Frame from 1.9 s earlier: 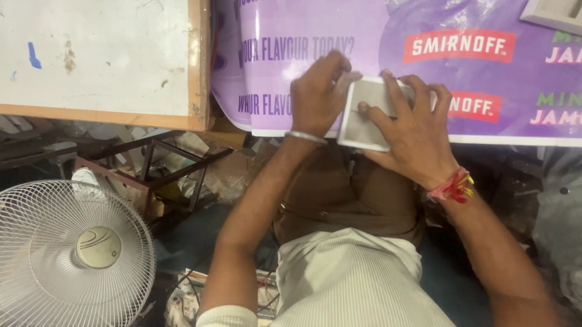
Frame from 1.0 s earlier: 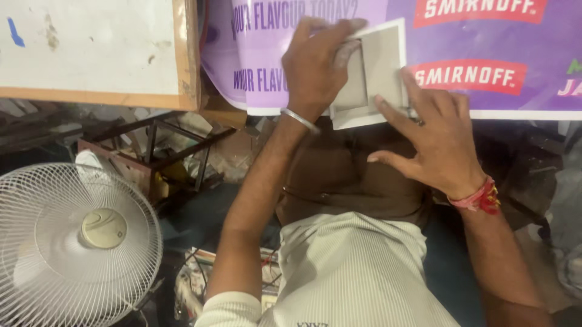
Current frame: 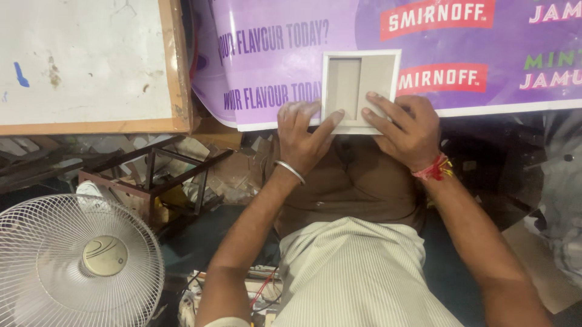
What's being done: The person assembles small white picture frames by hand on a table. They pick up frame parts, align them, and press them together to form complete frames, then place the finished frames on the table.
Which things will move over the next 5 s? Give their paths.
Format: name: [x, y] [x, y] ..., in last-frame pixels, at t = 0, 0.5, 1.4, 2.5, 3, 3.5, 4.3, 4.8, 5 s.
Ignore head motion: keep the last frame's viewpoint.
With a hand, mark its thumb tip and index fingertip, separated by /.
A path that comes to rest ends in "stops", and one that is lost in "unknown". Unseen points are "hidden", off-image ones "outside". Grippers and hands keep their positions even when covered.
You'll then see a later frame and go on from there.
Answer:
small white frame with grey cardboard back: [359, 91] [357, 83] [360, 85] outside hidden hidden hidden hidden hidden
small white frame with grey cardboard back: outside outside outside outside outside [409, 76] [392, 98] [389, 98] [383, 99]
left hand: [332, 122]/[338, 109] [337, 124]/[336, 104] [339, 109]/[323, 99] [366, 30]/[391, 23] [407, 74]/[412, 48] [390, 64]/[391, 35] [388, 79]/[393, 62] [410, 103]/[378, 49] [400, 111]/[369, 63]
right hand: [377, 125]/[367, 110] [369, 122]/[366, 109] [383, 111]/[369, 100] [428, 112]/[425, 109] [500, 53]/[532, 8] [378, 124]/[389, 98] [403, 137]/[405, 48] [405, 125]/[400, 54] [408, 118]/[401, 54]

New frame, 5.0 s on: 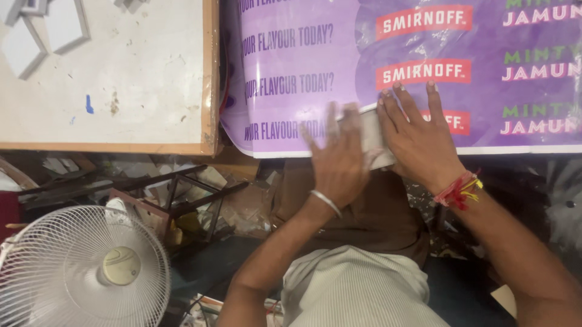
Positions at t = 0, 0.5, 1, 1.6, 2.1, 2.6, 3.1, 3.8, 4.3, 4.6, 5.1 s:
small white frame with grey cardboard back: [371, 138] [366, 121] [381, 129] [366, 110] [368, 125] [357, 131] [342, 133] [349, 145] [333, 129] [364, 140] [387, 131]
left hand: [382, 148]/[352, 107] [355, 159]/[318, 129] [347, 106]/[375, 66] [381, 128]/[350, 89] [344, 129]/[314, 90] [342, 134]/[358, 80] [368, 143]/[342, 97] [337, 113]/[329, 82] [329, 135]/[293, 102] [346, 123]/[317, 74] [364, 125]/[375, 88]
right hand: [393, 155]/[382, 101] [360, 184]/[398, 122] [383, 154]/[379, 78] [380, 148]/[377, 94] [360, 167]/[382, 110] [379, 174]/[365, 106] [380, 176]/[359, 109] [382, 178]/[364, 112] [347, 184]/[373, 140] [350, 158]/[368, 106] [342, 146]/[351, 105]

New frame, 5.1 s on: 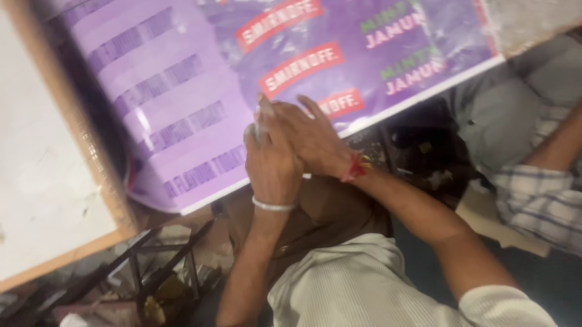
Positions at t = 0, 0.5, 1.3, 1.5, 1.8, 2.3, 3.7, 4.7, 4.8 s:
small white frame with grey cardboard back: [279, 141] [277, 146] [280, 136] [278, 137] [281, 131] [221, 10] hidden hidden hidden
small cardboard-backed frame with white window: hidden hidden [366, 38] [366, 38] [366, 38] [391, 13] [263, 149] [266, 144] [262, 144]
left hand: [279, 129]/[266, 96] [247, 142]/[234, 141] [258, 112]/[245, 125] [253, 123]/[245, 131] [283, 172]/[262, 136] [232, 78]/[196, 24] [293, 145]/[242, 127] [286, 143]/[249, 119] [288, 140]/[251, 115]
right hand: [272, 154]/[261, 113] [266, 156]/[255, 123] [270, 143]/[266, 96] [267, 142]/[265, 94] [277, 118]/[273, 81] [367, 55]/outside [310, 162]/[289, 104] [319, 156]/[279, 105] [319, 148]/[280, 107]

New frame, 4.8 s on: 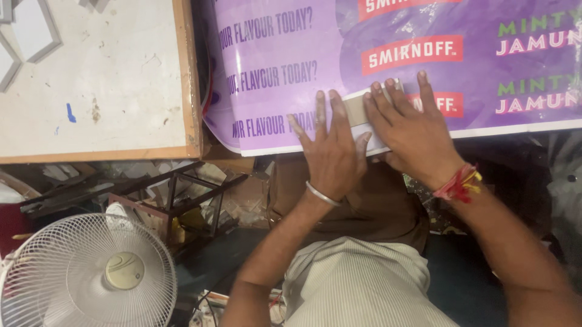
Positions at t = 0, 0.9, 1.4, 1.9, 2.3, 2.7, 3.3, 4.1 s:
small cardboard-backed frame with white window: [371, 121] [369, 118] [362, 115] [347, 120] [322, 125] [337, 114] [330, 109] [333, 121]
left hand: [366, 131]/[342, 94] [347, 114]/[355, 73] [334, 121]/[302, 82] [337, 101]/[314, 56] [343, 146]/[334, 115] [319, 106]/[306, 66] [296, 122]/[283, 76] [294, 134]/[313, 114]
right hand: [391, 150]/[371, 96] [371, 156]/[363, 78] [363, 157]/[369, 94] [343, 170]/[343, 130] [371, 125]/[344, 86] [367, 136]/[351, 97] [357, 142]/[348, 108] [366, 143]/[348, 105]

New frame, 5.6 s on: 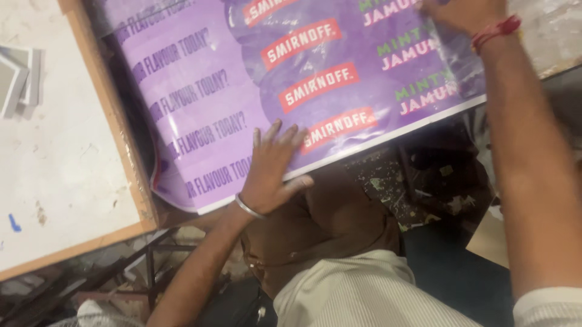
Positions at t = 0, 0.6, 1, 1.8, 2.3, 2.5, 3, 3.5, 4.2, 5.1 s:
small white frame with grey cardboard back: hidden [348, 111] [326, 139] [321, 142] [323, 143] [320, 145] [309, 146] [279, 145] [278, 137] [272, 158]
left hand: [311, 177]/[300, 129] [306, 156]/[281, 117] [310, 126]/[310, 102] [316, 142]/[303, 115] [322, 143]/[304, 116] [317, 149]/[290, 121] [317, 186]/[264, 174] [268, 125]/[240, 75] [284, 148]/[253, 109] [254, 144]/[226, 102]
right hand: [422, 4]/[436, 8] [331, 146]/[330, 107] [327, 167]/[316, 137] [323, 135]/[323, 103] [329, 138]/[323, 106] [328, 138]/[324, 106] [326, 158]/[331, 123] [296, 183]/[281, 119] [293, 153]/[273, 119] [310, 176]/[263, 111]

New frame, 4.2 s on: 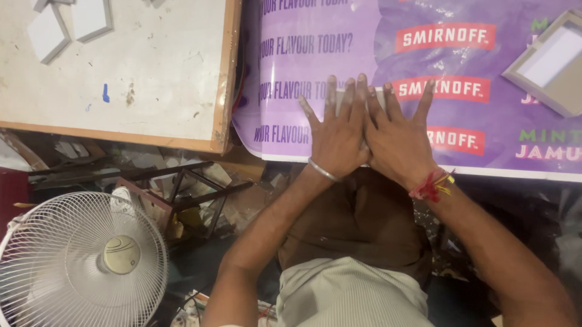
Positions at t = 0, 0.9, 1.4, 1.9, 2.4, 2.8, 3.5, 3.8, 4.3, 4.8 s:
small white frame with grey cardboard back: [364, 123] [350, 138] [353, 140] [349, 140] [351, 142] [347, 138] [356, 139] [367, 149] [360, 139] [356, 140]
left hand: [363, 136]/[357, 86] [337, 120]/[343, 67] [334, 140]/[326, 104] [326, 140]/[309, 109] [312, 123]/[325, 111] [312, 128]/[331, 110] [340, 152]/[311, 118] [344, 146]/[366, 112] [342, 118]/[329, 89] [329, 111]/[316, 86]
right hand: [367, 144]/[367, 105] [374, 173]/[365, 92] [381, 170]/[359, 103] [380, 170]/[361, 105] [382, 172]/[366, 107] [377, 169]/[362, 107] [353, 194]/[372, 162] [371, 180]/[372, 118] [364, 178]/[360, 120] [357, 178]/[359, 117]

